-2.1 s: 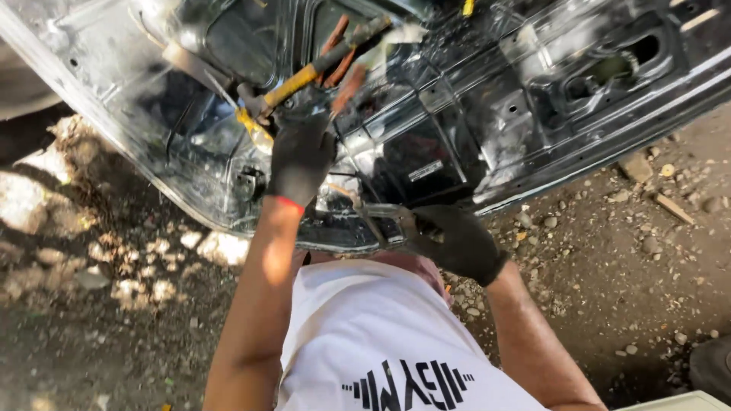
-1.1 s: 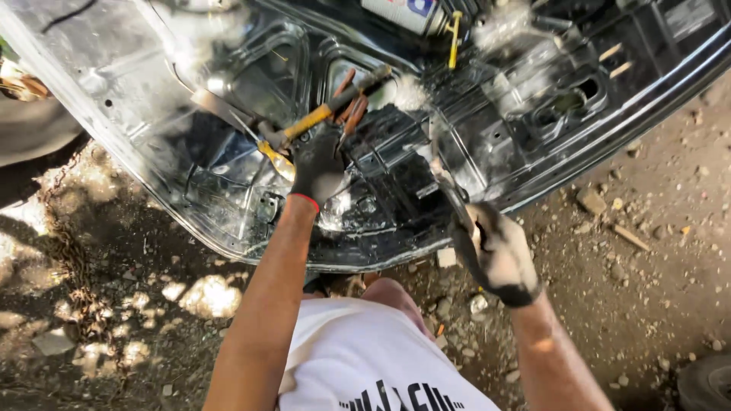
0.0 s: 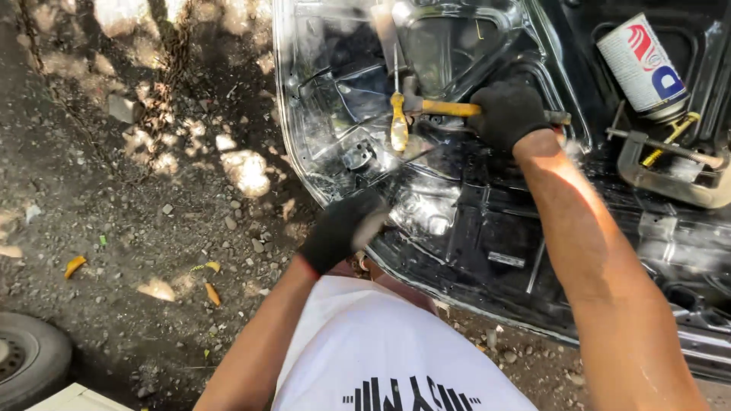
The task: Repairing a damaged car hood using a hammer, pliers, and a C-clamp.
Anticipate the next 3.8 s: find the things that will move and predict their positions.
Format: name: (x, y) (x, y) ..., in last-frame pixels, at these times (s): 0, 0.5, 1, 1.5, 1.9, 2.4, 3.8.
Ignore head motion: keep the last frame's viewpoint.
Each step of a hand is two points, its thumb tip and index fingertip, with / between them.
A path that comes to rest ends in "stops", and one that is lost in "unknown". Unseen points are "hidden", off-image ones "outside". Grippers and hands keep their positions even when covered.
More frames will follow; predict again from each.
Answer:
ball-peen hammer with yellow and black handle: (463, 110) (497, 181) (484, 297) (456, 314) (491, 314) (480, 311) (472, 325)
left hand: (386, 215)/(385, 214) (381, 247)/(395, 254) (384, 241)/(397, 230) (384, 239)/(395, 224) (406, 261)/(417, 252) (407, 264)/(420, 254) (409, 264)/(422, 257)
right hand: (472, 116)/(477, 106) (478, 194)/(481, 179) (482, 322)/(475, 292) (460, 334)/(458, 308) (493, 338)/(493, 308) (487, 338)/(485, 313) (481, 339)/(479, 322)

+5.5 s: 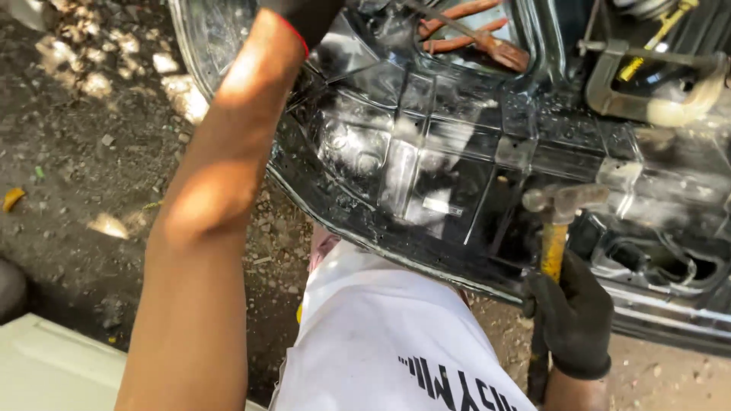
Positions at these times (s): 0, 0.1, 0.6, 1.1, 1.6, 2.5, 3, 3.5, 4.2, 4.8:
ball-peen hammer with yellow and black handle: (551, 263) (571, 255) (665, 212) (636, 228) (619, 219) (629, 235) (576, 235) (539, 248) (571, 196) (705, 168)
yellow-handled screwdriver: hidden hidden (506, 273) (457, 235) (440, 205) (440, 219) (302, 251) (336, 254) (470, 185) (536, 118)
right hand: (543, 270)/(545, 246) (561, 269)/(560, 245) (667, 243)/(645, 222) (642, 237)/(618, 189) (626, 179)/(576, 150) (648, 192)/(597, 209) (576, 201)/(548, 201) (536, 233)/(525, 225) (567, 203)/(571, 166) (675, 94)/(669, 75)

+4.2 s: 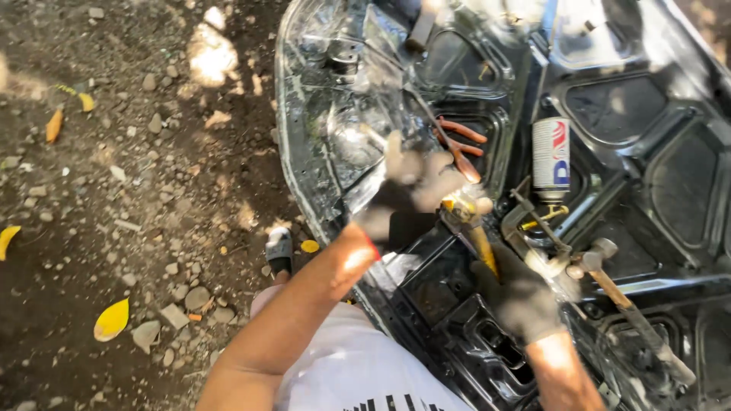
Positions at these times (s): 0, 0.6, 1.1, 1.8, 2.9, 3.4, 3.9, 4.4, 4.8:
metal C-clamp: (535, 249) (535, 249) (557, 238) hidden (315, 304) (305, 281) (299, 253) (289, 240) (285, 240)
ball-peen hammer with yellow and black handle: (487, 253) (561, 271) (561, 271) (561, 271) (561, 271) hidden hidden hidden hidden
yellow-handled screwdriver: (440, 198) (471, 217) (482, 185) (466, 166) stops
left hand: (450, 180)/(451, 168) (470, 209)/(469, 211) (478, 199)/(479, 199) (578, 260)/(620, 230) (319, 284)/(318, 283) (314, 269)/(312, 270) (298, 246)/(299, 245) (269, 235)/(272, 235) (289, 237)/(283, 235)
right hand: (477, 268)/(487, 248) (548, 247)/(548, 237) (579, 253)/(584, 240) (593, 267)/(595, 252) (263, 295)/(263, 288) (274, 271)/(286, 264) (283, 246)/(306, 239) (280, 244)/(308, 245) (263, 261)/(291, 252)

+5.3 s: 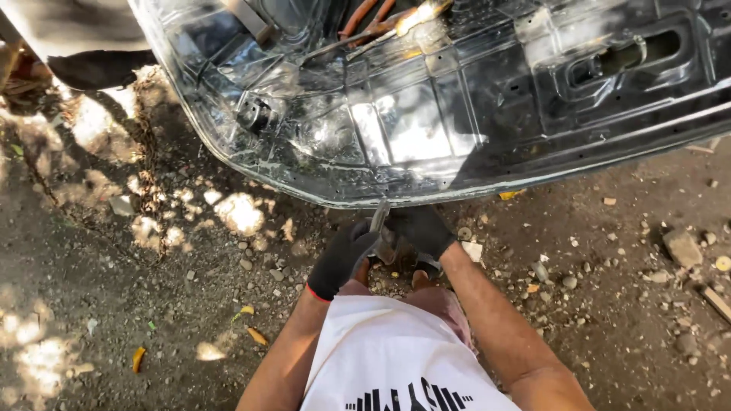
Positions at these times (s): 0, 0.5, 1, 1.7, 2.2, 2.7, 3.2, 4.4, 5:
metal C-clamp: (382, 226) (382, 224) (381, 213) (380, 212) (379, 213) (379, 224) (398, 264) (377, 217) (379, 208)
left hand: (376, 234)/(383, 236) (377, 229)/(385, 230) (387, 232)/(388, 230) (382, 229)/(389, 225) (386, 229)/(390, 227) (380, 240)/(386, 239) (364, 240)/(383, 229) (389, 227)/(402, 220) (384, 224)/(385, 205)
right hand: (389, 223)/(384, 216) (389, 217)/(388, 215) (392, 215)/(381, 208) (385, 207)/(384, 194) (384, 207)/(383, 200) (383, 222)/(382, 212) (429, 265)/(432, 251) (380, 220)/(363, 193) (394, 169)/(379, 177)

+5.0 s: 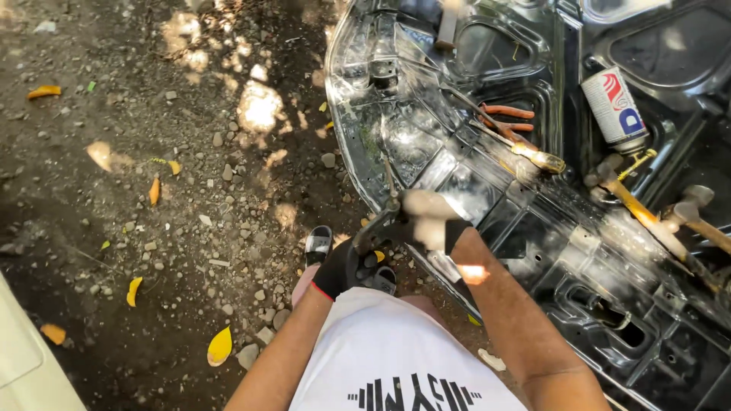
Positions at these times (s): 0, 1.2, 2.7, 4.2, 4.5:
metal C-clamp: (376, 226) (368, 215) (391, 210) (397, 215) (397, 214)
left hand: (369, 239)/(382, 229) (364, 250)/(368, 244) (383, 242)/(382, 237) (388, 242)/(388, 231) (390, 240)/(390, 230)
right hand: (413, 217)/(398, 210) (410, 225)/(397, 208) (404, 213)/(411, 209) (420, 226)/(419, 216) (418, 224)/(416, 216)

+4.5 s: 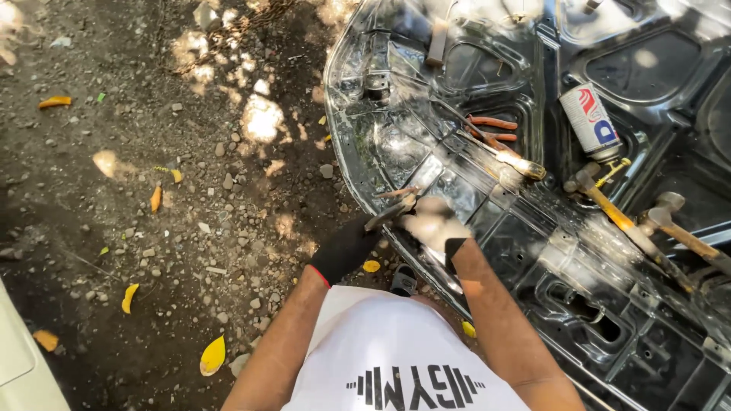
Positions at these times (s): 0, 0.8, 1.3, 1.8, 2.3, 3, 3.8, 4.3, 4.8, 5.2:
metal C-clamp: (389, 212) (383, 208) (374, 203) (371, 201) (362, 203) (361, 194) (365, 200) (372, 202) (371, 200) (371, 194)
left hand: (383, 235)/(383, 228) (376, 236)/(372, 224) (371, 220)/(375, 214) (369, 222)/(368, 212) (366, 221)/(363, 207) (359, 213)/(358, 200) (367, 219)/(365, 206) (368, 220)/(368, 207) (371, 215)/(371, 203) (369, 211)/(366, 202)
right hand: (409, 221)/(408, 214) (407, 213)/(408, 211) (399, 206)/(395, 205) (391, 208)/(385, 193) (379, 208)/(368, 186) (384, 204)/(377, 195) (379, 208)/(380, 194) (386, 205)/(391, 200) (384, 212)/(387, 208) (395, 200)/(388, 196)

